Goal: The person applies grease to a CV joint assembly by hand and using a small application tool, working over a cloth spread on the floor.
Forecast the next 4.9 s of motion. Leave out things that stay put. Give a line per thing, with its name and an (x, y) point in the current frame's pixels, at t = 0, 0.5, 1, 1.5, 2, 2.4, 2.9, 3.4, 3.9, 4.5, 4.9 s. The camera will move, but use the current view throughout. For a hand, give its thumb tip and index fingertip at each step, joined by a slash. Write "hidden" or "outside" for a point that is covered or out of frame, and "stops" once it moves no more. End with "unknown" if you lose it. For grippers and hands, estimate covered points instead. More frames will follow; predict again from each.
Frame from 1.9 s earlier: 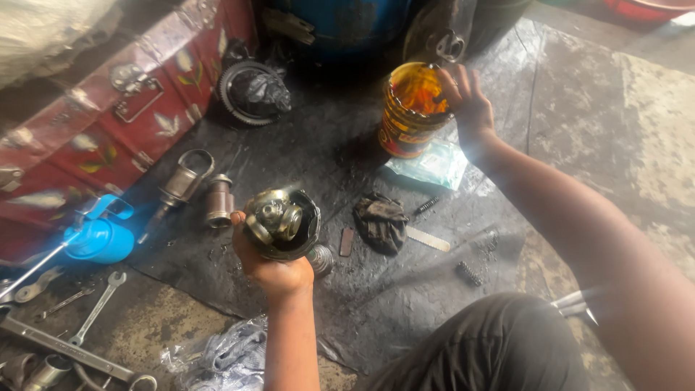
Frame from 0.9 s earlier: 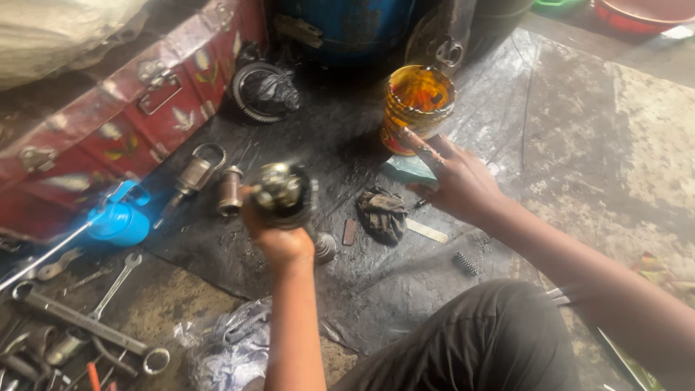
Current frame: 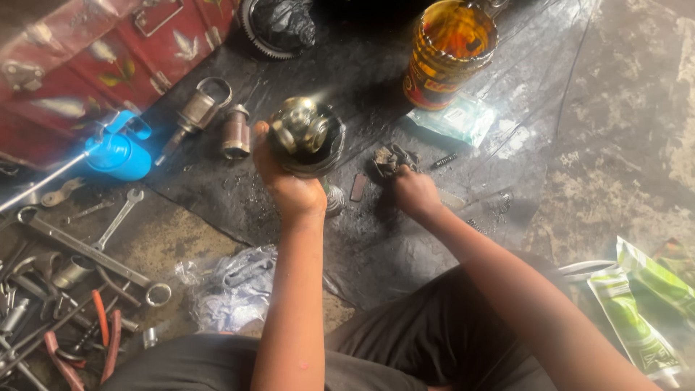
CV joint axle assembly: (307, 137) (309, 134) (343, 132) (359, 115) (361, 98) (291, 111) (323, 106) (321, 110) (356, 126) (377, 114) (423, 146)
dark greasy rag: (391, 164) (398, 205) stops
left hand: (259, 143)/(269, 121) (260, 143)/(263, 119) (316, 144)/(316, 116) (313, 75)/(362, 76) (316, 89)/(348, 108) (255, 101)/(257, 64) (287, 102)/(317, 91) (278, 105)/(315, 89) (314, 115)/(357, 123) (357, 116)/(372, 124) (390, 136)/(416, 141)
right hand: (401, 185)/(399, 183) (418, 175)/(430, 148) (322, 184)/(354, 33) (339, 149)/(361, 49) (337, 125)/(336, 54) (276, 148)/(272, 49) (300, 150)/(311, 46) (297, 146)/(312, 31) (414, 129)/(394, 118) (413, 171)/(388, 148) (462, 177)/(431, 162)

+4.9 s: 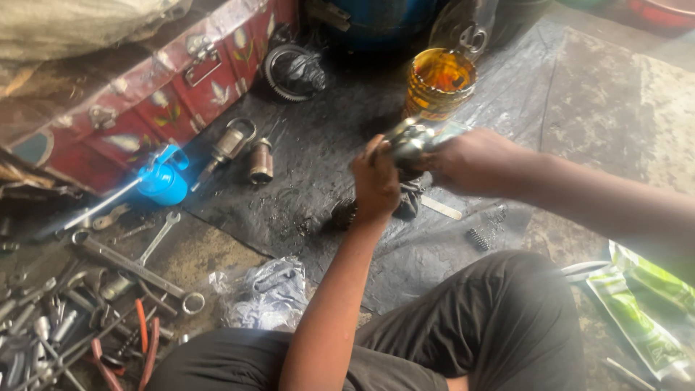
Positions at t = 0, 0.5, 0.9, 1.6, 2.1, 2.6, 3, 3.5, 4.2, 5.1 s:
CV joint axle assembly: (408, 150) (429, 161) (426, 181) (407, 205) (406, 200) (349, 169) (355, 178) (338, 169) (348, 174) (350, 159)
left hand: (384, 142)/(403, 149) (410, 147)/(415, 160) (406, 155)/(420, 180) (390, 165)/(421, 174) (379, 169)/(401, 169) (319, 152)/(343, 151) (334, 175)/(342, 160) (308, 151)/(336, 146) (317, 159)/(341, 157) (326, 155)/(351, 155)
right hand: (441, 176)/(417, 168) (457, 185)/(459, 179) (473, 168)/(475, 166) (419, 172)/(386, 159) (431, 164)/(424, 124) (437, 133)/(441, 132) (455, 92)/(444, 86) (465, 117)/(449, 112) (441, 143)/(431, 109) (461, 126)/(435, 111)

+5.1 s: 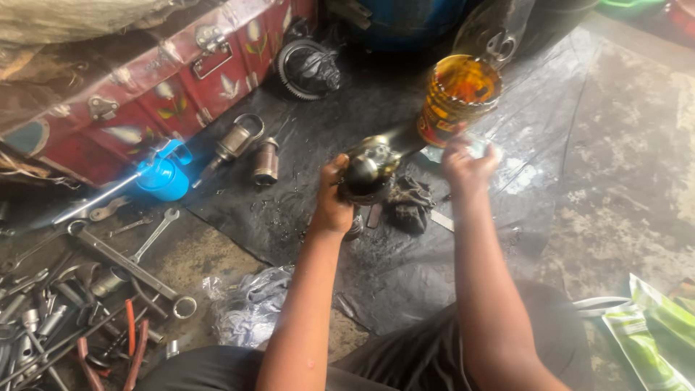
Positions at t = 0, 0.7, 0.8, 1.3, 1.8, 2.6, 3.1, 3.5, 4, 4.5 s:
CV joint axle assembly: (368, 172) (388, 155) (391, 154) (374, 150) (372, 141) (400, 151) (394, 150) (398, 155) (374, 146) (366, 147)
left hand: (343, 165)/(370, 167) (399, 186)/(376, 121) (400, 188)/(377, 117) (400, 174)/(370, 128) (404, 164)/(341, 129) (417, 180)/(373, 148) (422, 169)/(381, 127) (408, 191)/(404, 119) (406, 161)/(355, 131) (398, 157)/(347, 126)
right hand: (493, 139)/(466, 120) (389, 191)/(416, 96) (401, 187)/(421, 94) (421, 156)/(393, 143) (391, 182)/(363, 140) (414, 193)/(384, 161) (412, 187)/(385, 142) (417, 183)/(390, 165) (400, 203)/(382, 132) (407, 206)/(397, 166)

